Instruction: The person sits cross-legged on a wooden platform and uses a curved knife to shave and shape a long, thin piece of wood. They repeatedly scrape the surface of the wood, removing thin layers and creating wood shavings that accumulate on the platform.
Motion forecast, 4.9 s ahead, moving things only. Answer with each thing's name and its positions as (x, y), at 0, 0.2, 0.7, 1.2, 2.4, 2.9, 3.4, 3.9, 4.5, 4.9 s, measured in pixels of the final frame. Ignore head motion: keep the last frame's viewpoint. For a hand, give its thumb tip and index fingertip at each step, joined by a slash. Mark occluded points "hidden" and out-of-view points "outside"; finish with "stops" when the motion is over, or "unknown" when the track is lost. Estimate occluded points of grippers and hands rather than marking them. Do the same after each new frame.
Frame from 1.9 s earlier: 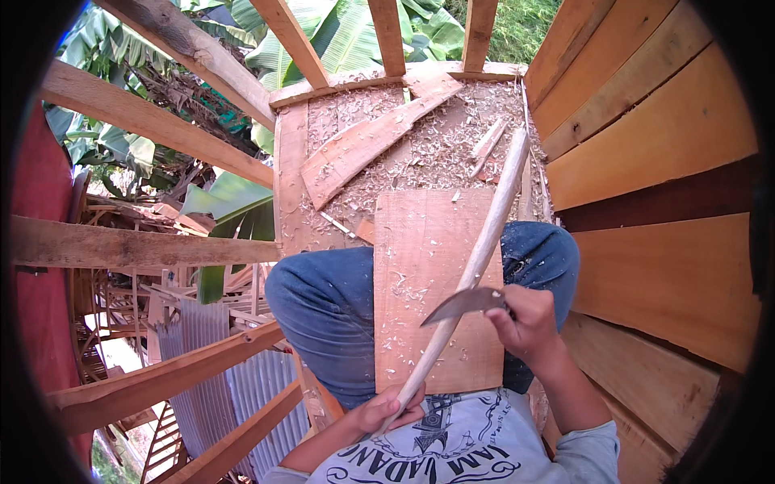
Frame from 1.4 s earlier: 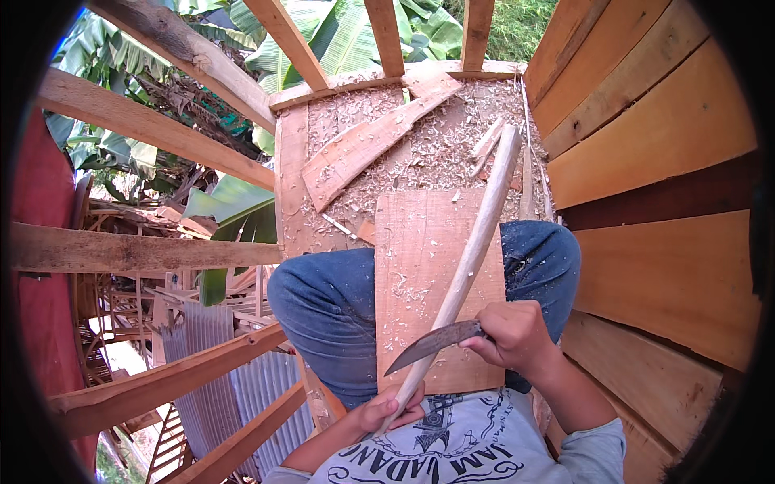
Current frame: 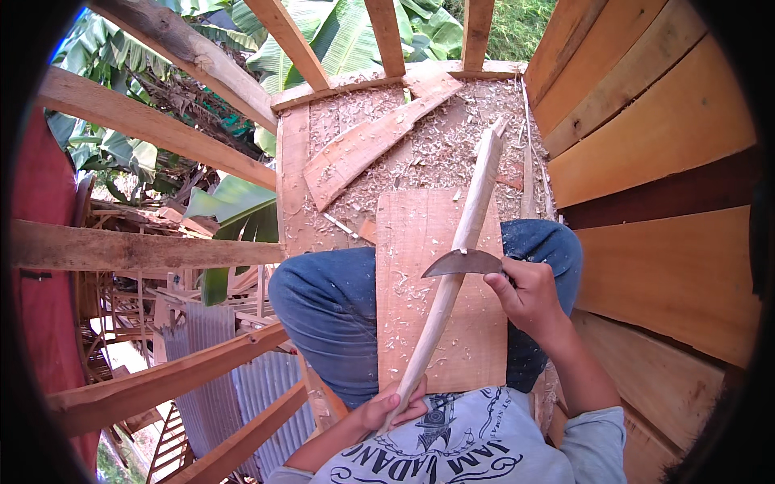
long curved wooden stick: (453, 280) (448, 280) (449, 278) (450, 274) (440, 277) (431, 280) (432, 279) (429, 274) (442, 268) (435, 264)
curved knife with dark handle: (477, 263) (472, 274) (440, 310) (435, 329) (463, 271) (420, 312) (445, 277) (448, 262) (457, 264) (504, 217)
left hand: (396, 400)/(411, 405) (393, 399)/(407, 406) (391, 394)/(409, 403) (390, 394)/(408, 403) (372, 389)/(385, 384) (359, 382)/(381, 385) (368, 381)/(391, 377) stops
right hand: (471, 298)/(498, 300) (469, 298)/(495, 299) (456, 307)/(487, 305) (459, 297)/(479, 296) (480, 323)/(484, 296) (447, 347)/(442, 328) (457, 327)/(452, 319) (463, 310)/(459, 314) (474, 303)/(470, 308) (501, 279)/(505, 273)

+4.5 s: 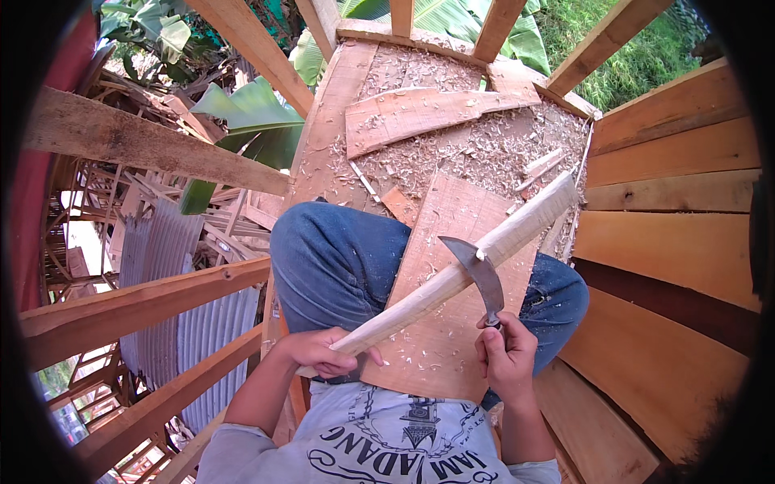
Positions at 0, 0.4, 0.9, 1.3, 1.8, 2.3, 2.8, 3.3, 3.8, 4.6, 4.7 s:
long curved wooden stick: (461, 272) (456, 267) (462, 270) (463, 273) (457, 265) (469, 271) (470, 291) (458, 291) (453, 266) (453, 260) (453, 259)
curved knife with dark handle: (486, 278) (549, 253) (441, 303) (458, 298) (486, 299) (509, 268) (492, 292) (637, 256) (505, 302) (462, 293) (466, 287)
left hand: (354, 365)/(375, 365) (352, 364)/(374, 364) (359, 365)/(382, 360) (361, 366)/(382, 360) (368, 367)/(382, 355) (373, 371)/(386, 357) (366, 382)/(381, 366) (357, 391)/(369, 373) (364, 355)/(348, 332) (371, 350)/(356, 333) (374, 350)/(359, 332)
right hand: (490, 324)/(481, 326) (524, 310)/(526, 305) (472, 329)/(469, 328) (472, 336)/(479, 333) (483, 329)/(487, 328) (523, 278)/(533, 295) (477, 308)/(509, 316) (620, 273)/(605, 302) (504, 315)/(522, 329) (464, 309)/(498, 321) (468, 301)/(503, 315)

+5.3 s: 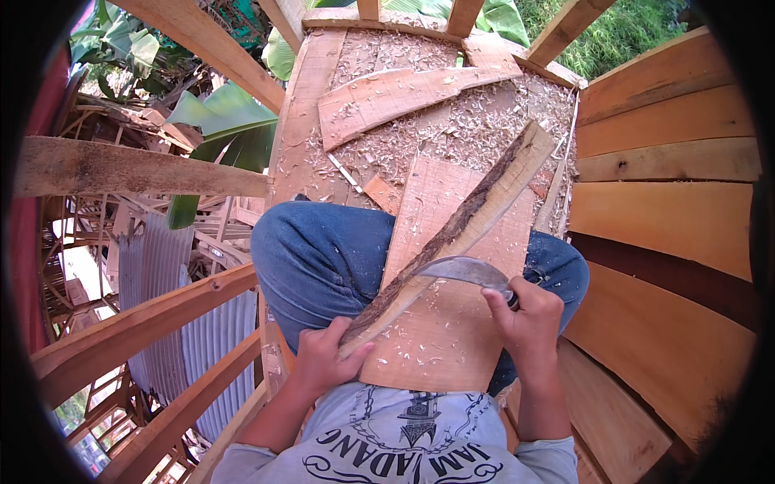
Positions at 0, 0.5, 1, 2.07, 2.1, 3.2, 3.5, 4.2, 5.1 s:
long curved wooden stick: (449, 242) (446, 244) (436, 232) (433, 234) (432, 233) (422, 224) (416, 228) (434, 230) (434, 232)
curved knife with dark handle: (480, 272) (588, 204) (473, 243) (475, 244) (462, 243) (561, 169) (453, 217) (498, 193) (488, 187)
right hand: (481, 288)/(512, 301) (571, 225)/(575, 249) (476, 260)/(513, 273) (492, 254)/(518, 269) (475, 260)/(505, 273) (557, 186)/(573, 218) (458, 228)/(500, 240) (499, 213)/(533, 229) (509, 186)/(540, 211)

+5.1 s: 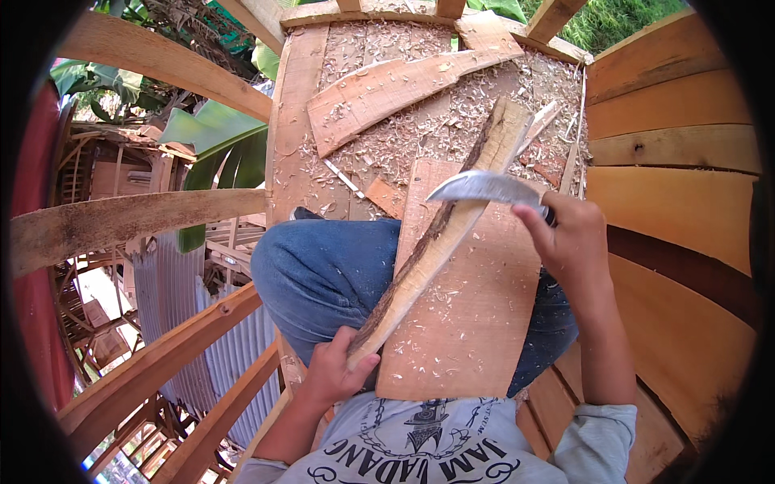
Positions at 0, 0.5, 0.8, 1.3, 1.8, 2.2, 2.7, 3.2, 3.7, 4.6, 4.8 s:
long curved wooden stick: (444, 236) (444, 234) (434, 230) (435, 228) (432, 228) (390, 232) (412, 223) (456, 287) (483, 284) (485, 276) (482, 274)
curved knife with dark handle: (499, 189) (473, 229) (519, 148) (483, 190) (561, 159) (576, 153) (566, 171) (632, 235) (558, 321) (631, 239) (623, 227)
left hand: (378, 355)/(361, 342) (374, 354)/(357, 340) (375, 353)/(358, 339) (376, 351)/(355, 344) (375, 356)/(354, 342) (351, 345)/(357, 341) (362, 350)/(364, 345) (375, 384)/(374, 379) (390, 390)/(389, 382) stops
right hand: (523, 188)/(557, 211) (520, 189)/(550, 207) (534, 168)/(560, 190) (539, 158)/(556, 181) (561, 180)/(559, 209) (566, 173)/(560, 191) (565, 192)/(556, 206) (637, 263)/(618, 258) (566, 350)/(589, 329) (620, 288)/(609, 284) (622, 253)/(620, 262)

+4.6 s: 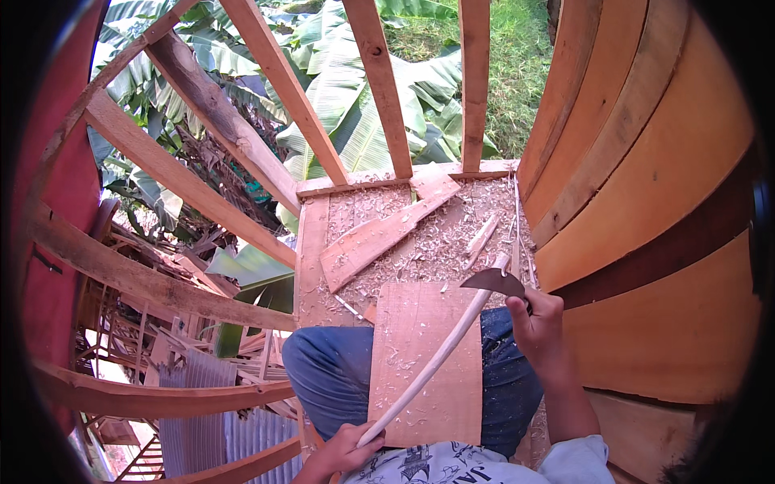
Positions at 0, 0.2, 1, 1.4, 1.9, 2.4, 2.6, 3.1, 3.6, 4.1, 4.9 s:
long curved wooden stick: (443, 352) (440, 350) (439, 350) (418, 339) (433, 348) (438, 354) (439, 359) (440, 358) (433, 345) stops
curved knife with dark handle: (503, 283) (501, 279) (520, 251) (518, 283) (448, 334) (455, 349) (486, 313) (481, 315) (489, 327) (458, 329) (480, 318)
left hand: (384, 444)/(382, 442) (383, 440)/(381, 438) (386, 439)/(384, 437) (380, 436)/(379, 440) (380, 441)/(378, 438) (379, 439)/(376, 435) (378, 441)/(375, 435) (380, 442)/(378, 436) (377, 442)/(375, 444) (378, 440)/(376, 447) (387, 448)/(395, 453)
right hand: (494, 314)/(512, 321) (499, 295)/(520, 303) (510, 271)/(510, 288) (511, 302)/(513, 323) (460, 342)/(480, 344) (472, 347)/(491, 350) (485, 331)/(499, 343) (483, 329)/(502, 334) (485, 345)/(495, 348) (461, 339)/(481, 342) (470, 333)/(500, 339)

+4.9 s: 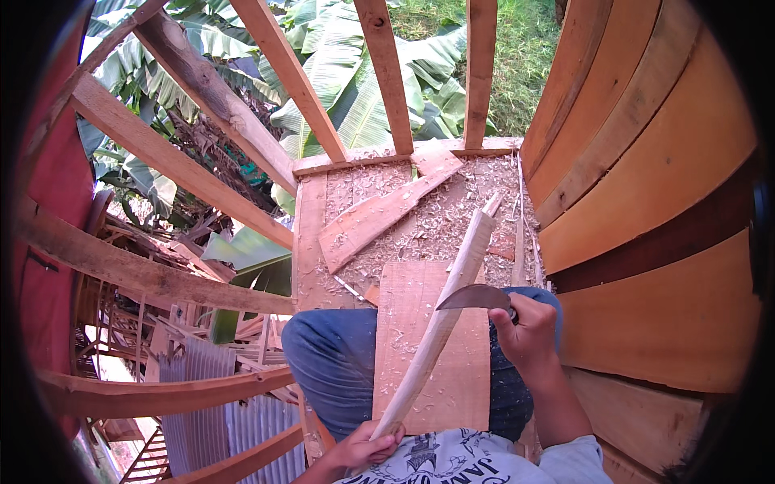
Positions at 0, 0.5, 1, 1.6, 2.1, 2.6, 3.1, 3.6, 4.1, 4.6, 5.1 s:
long curved wooden stick: (441, 325) (453, 334) (440, 330) (438, 330) (428, 331) (432, 333) (427, 334) (429, 336) (425, 328) (445, 337) (436, 337)
curved knife with dark handle: (487, 298) (488, 271) (465, 284) (452, 304) (436, 310) (444, 298) (437, 311) (433, 312) (510, 263) (476, 275) (470, 270)
right hand: (477, 314)/(507, 320) (486, 289)/(512, 303) (466, 304)/(494, 308) (458, 316)/(484, 315) (456, 301)/(479, 304) (448, 312)/(479, 311) (444, 317)/(467, 311) (448, 300)/(467, 303) (509, 278)/(519, 298) (475, 299)/(499, 306) (474, 289)/(499, 295)

